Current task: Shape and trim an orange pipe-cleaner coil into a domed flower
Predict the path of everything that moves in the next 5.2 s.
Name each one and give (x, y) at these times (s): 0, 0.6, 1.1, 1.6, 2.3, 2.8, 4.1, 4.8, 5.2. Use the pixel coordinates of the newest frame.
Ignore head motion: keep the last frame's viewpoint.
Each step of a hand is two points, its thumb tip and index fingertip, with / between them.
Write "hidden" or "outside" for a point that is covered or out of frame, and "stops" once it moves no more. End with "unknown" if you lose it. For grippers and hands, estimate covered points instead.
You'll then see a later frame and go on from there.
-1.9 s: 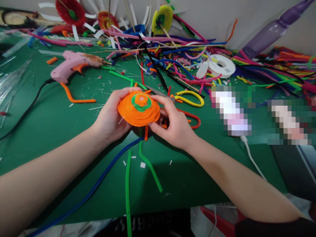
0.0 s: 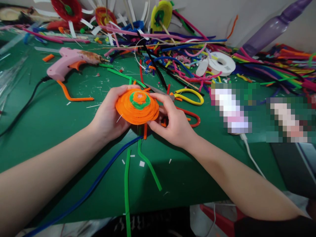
orange pipe-cleaner coil flower: (137, 107) (137, 107) (139, 106) (140, 106) (137, 110) stops
left hand: (128, 85)/(138, 89) (128, 86)/(138, 89) (122, 77)/(140, 87) (117, 74)/(146, 87) (113, 74)/(139, 93) (112, 71)/(137, 97) (120, 73)/(141, 94) (123, 79)/(142, 94) (125, 87)/(142, 93)
right hand: (148, 122)/(148, 96) (149, 122)/(148, 96) (151, 121)/(151, 95) (153, 120)/(152, 98) (152, 125)/(147, 102) (153, 128)/(146, 106) (152, 125)/(147, 103) stops

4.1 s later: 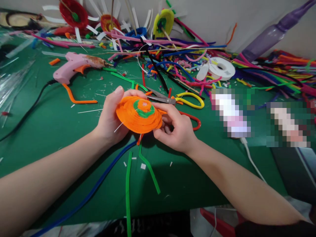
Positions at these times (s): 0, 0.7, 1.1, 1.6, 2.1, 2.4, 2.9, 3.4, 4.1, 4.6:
left hand: (125, 79)/(144, 99) (128, 84)/(145, 98) (129, 91)/(145, 97) (128, 84)/(143, 101) (126, 83)/(144, 100) (126, 83)/(144, 99) (127, 85)/(144, 99) (126, 86)/(144, 99) (128, 86)/(144, 100) (126, 85)/(143, 100)

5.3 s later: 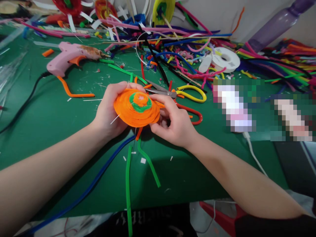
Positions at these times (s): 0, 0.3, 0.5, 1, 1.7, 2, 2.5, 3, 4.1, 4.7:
left hand: (122, 80)/(143, 91) (120, 76)/(141, 91) (118, 77)/(141, 91) (118, 76)/(142, 91) (123, 76)/(143, 92) (122, 76)/(143, 92) (122, 75)/(142, 92) (122, 77)/(142, 91) (115, 66)/(142, 89) (120, 75)/(142, 90)

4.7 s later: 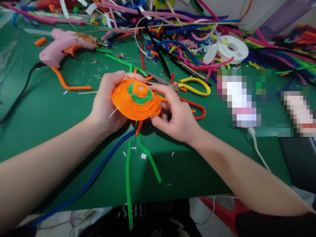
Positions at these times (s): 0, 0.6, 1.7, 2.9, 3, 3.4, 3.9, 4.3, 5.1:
orange pipe-cleaner coil flower: (136, 99) (137, 100) (140, 97) (132, 90) (133, 91) (137, 98) (138, 99) (139, 100) (140, 101)
left hand: (118, 64)/(142, 81) (96, 50)/(141, 82) (126, 66)/(142, 77) (101, 48)/(136, 68) (110, 58)/(139, 70) (124, 69)/(143, 73) (125, 72)/(145, 76) (127, 71)/(148, 77) (129, 71)/(147, 79)
right hand: (152, 117)/(147, 91) (152, 117)/(148, 91) (155, 114)/(153, 86) (150, 113)/(158, 94) (150, 113)/(158, 90) (152, 116)/(153, 88) (154, 116)/(153, 89) (154, 118)/(154, 92) (154, 116)/(152, 92)

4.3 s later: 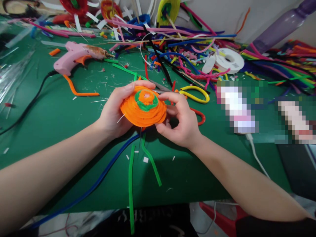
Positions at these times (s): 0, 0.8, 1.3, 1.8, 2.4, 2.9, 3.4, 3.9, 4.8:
orange pipe-cleaner coil flower: (143, 107) (144, 107) (144, 105) (145, 107) (150, 106) (154, 106) (154, 105) (180, 85) (183, 95)
left hand: (134, 82)/(152, 87) (136, 81)/(151, 88) (135, 81)/(148, 88) (135, 82)/(147, 88) (141, 78)/(158, 85) (135, 88)/(158, 80) (139, 89)/(159, 82) (139, 86)/(148, 72) (161, 106)/(163, 106)
right hand: (157, 123)/(157, 100) (156, 121)/(155, 99) (157, 119)/(154, 97) (161, 120)/(155, 98) (156, 119)/(159, 95) (161, 116)/(163, 95) (159, 115)/(163, 94) (182, 92)/(171, 95) (172, 102)/(165, 119)

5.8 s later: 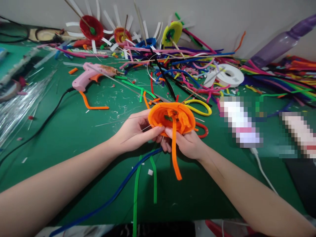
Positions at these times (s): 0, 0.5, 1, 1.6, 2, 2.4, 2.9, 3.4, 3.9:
left hand: (168, 128)/(164, 129) (167, 125)/(163, 128) (166, 123)/(160, 130) (164, 122)/(161, 127) (166, 122)/(161, 127) (166, 121)/(160, 125) (165, 121)/(160, 128) stops

